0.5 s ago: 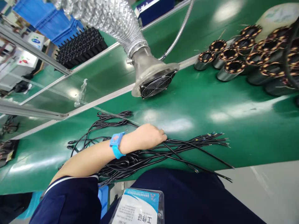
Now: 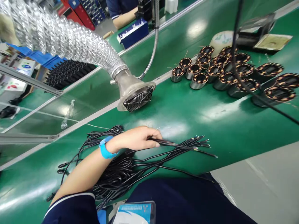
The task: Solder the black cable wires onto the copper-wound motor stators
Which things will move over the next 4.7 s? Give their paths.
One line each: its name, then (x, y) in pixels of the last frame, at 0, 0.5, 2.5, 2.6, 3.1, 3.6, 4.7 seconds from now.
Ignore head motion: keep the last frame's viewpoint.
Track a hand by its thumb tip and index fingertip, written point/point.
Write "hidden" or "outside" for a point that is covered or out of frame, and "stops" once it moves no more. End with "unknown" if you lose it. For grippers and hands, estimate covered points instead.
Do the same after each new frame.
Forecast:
soldering iron: hidden (287, 70) (188, 120) (178, 123) (229, 106) (225, 113) (206, 119)
copper-wound motor stator: (273, 96) (241, 86) (175, 106) stops
black power cable: (166, 143) (166, 133) hidden hidden (172, 133) (174, 131) (173, 129)
thin silver solder wire: (105, 128) (119, 129) (100, 132) (100, 134) (125, 133) (129, 130) (129, 130)
left hand: (159, 145)/(159, 145) (153, 121)/(157, 120) (131, 127)/(131, 121) (148, 132)/(146, 120) (166, 136)/(165, 129) (168, 135)/(169, 136) (166, 130)/(168, 135)

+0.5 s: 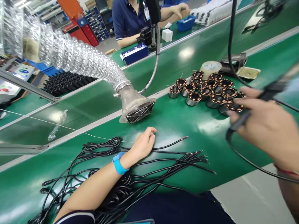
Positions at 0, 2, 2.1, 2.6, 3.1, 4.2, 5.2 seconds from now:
soldering iron: (264, 98) (189, 137) (180, 140) (224, 126) (221, 131) (204, 136) (204, 138)
copper-wound motor stator: (231, 109) (174, 120) stops
black power cable: (166, 147) hidden hidden (172, 148) (174, 145) stops
thin silver solder wire: (119, 141) (100, 145) (102, 148) (125, 147) (130, 143) stops
left hand: (153, 135)/(156, 133) (134, 142)/(133, 134) (152, 147)/(149, 135) (166, 150)/(165, 142) (168, 149)/(169, 150) (167, 144)/(168, 149) (166, 146)/(167, 150)
right hand: (225, 112)/(227, 104) (174, 149)/(168, 140) (169, 148)/(164, 137) (195, 131)/(204, 117) (197, 138)/(204, 127) (185, 142)/(188, 132) (185, 142)/(191, 131)

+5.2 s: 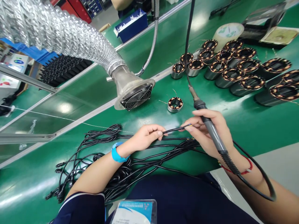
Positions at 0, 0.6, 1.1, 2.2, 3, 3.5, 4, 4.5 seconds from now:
soldering iron: (207, 121) (185, 97) (172, 121) (177, 114) (202, 107) (199, 111) (183, 119) (188, 119)
copper-wound motor stator: (175, 105) (175, 105) (165, 124) (168, 118) (169, 112) stops
black power cable: (172, 130) (163, 133) (151, 136) (154, 134) (167, 125) (168, 133) (167, 134) (147, 136)
thin silver solder wire: (125, 131) (120, 131) (116, 133) (117, 129) (121, 128) (121, 131) (124, 131) (118, 128)
left hand: (164, 132)/(166, 136) (154, 123)/(154, 123) (156, 117)/(149, 122) (162, 125)/(158, 129) (164, 133)/(158, 132) (166, 126)/(159, 126) (172, 127)/(163, 129) (155, 116)/(153, 118)
right hand: (185, 127)/(192, 115) (173, 109)/(176, 97) (166, 129)/(159, 115) (166, 124)/(164, 110) (184, 110)/(190, 98) (179, 117)/(183, 104) (169, 128)/(171, 115) (174, 118)/(171, 101)

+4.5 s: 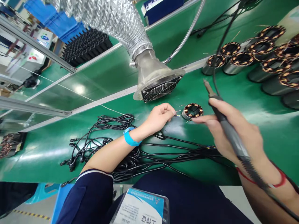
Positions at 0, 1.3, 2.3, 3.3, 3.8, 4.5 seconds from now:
soldering iron: (225, 124) (223, 128) (222, 127) hidden hidden (191, 108)
copper-wound motor stator: (192, 112) (192, 112) (192, 112) hidden hidden (183, 112)
thin silver solder wire: (133, 118) (140, 115) (140, 115) hidden (138, 114) (130, 115)
left hand: (176, 113)/(174, 115) (177, 107)/(174, 112) (177, 107)/(174, 112) unknown
right hand: (203, 120)/(206, 100) (207, 123)/(210, 119) (202, 123)/(207, 117) unknown

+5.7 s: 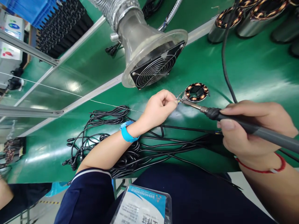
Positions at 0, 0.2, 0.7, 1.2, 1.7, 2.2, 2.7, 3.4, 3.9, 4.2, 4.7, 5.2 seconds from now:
soldering iron: (238, 123) (244, 121) (221, 104) (204, 104) (209, 103) (209, 104) (209, 108) (247, 126) (206, 108) (237, 119) (241, 144) (235, 142)
black power cable: (162, 131) (162, 131) (162, 130) (165, 131) (170, 134) (165, 131) (165, 130) (166, 131) stops
thin silver solder wire: (135, 111) (136, 111) (132, 110) (132, 107) (137, 105) (130, 106) (133, 107) (137, 107) (137, 107) (138, 108) (139, 109) (139, 110)
left hand: (175, 103)/(172, 105) (175, 103)/(173, 105) (174, 103)/(173, 104) (180, 101)/(178, 107) (177, 105)/(184, 106) (172, 106)/(175, 108) (174, 106)/(177, 108) (176, 109)/(177, 110) (176, 107)/(178, 109) (175, 109)/(177, 111) stops
right hand: (216, 118)/(218, 112) (221, 116)/(223, 110) (196, 100)/(190, 82) (188, 101)/(184, 85) (194, 100)/(188, 83) (194, 103)/(186, 89) (193, 104)/(184, 88) (215, 117)/(224, 94) (193, 99)/(188, 86) (211, 112)/(211, 91) (221, 133)/(219, 134) (213, 131)/(216, 129)

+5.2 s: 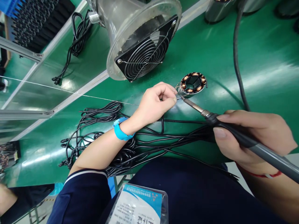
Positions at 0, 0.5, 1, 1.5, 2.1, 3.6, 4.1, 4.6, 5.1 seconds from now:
soldering iron: (236, 133) (233, 112) (207, 91) (203, 90) (195, 94) (226, 86) outside hidden (281, 73)
copper-wound motor stator: (192, 85) (192, 85) (185, 85) (191, 92) (188, 94) (106, 82) stops
copper-wound motor stator: hidden hidden hidden hidden hidden hidden hidden outside (249, 70)
black power cable: (163, 125) (163, 124) (163, 123) (158, 120) (158, 126) (102, 95) (90, 92) stops
thin silver solder wire: (131, 105) (131, 104) (129, 104) (117, 111) (111, 112) (57, 96) (51, 105) (80, 111) (102, 116)
left hand: (172, 101)/(172, 103) (173, 101)/(173, 102) (173, 101)/(172, 102) (168, 89)/(167, 95) (174, 96)/(163, 99) (90, 87)/(95, 82) (80, 99)/(93, 109) (163, 120)/(162, 134) (166, 102)/(162, 109)
right hand: (211, 122)/(214, 120) (209, 111)/(206, 88) (189, 95)/(178, 77) (186, 96)/(180, 78) (181, 100)/(175, 79) (198, 94)/(193, 71) unknown

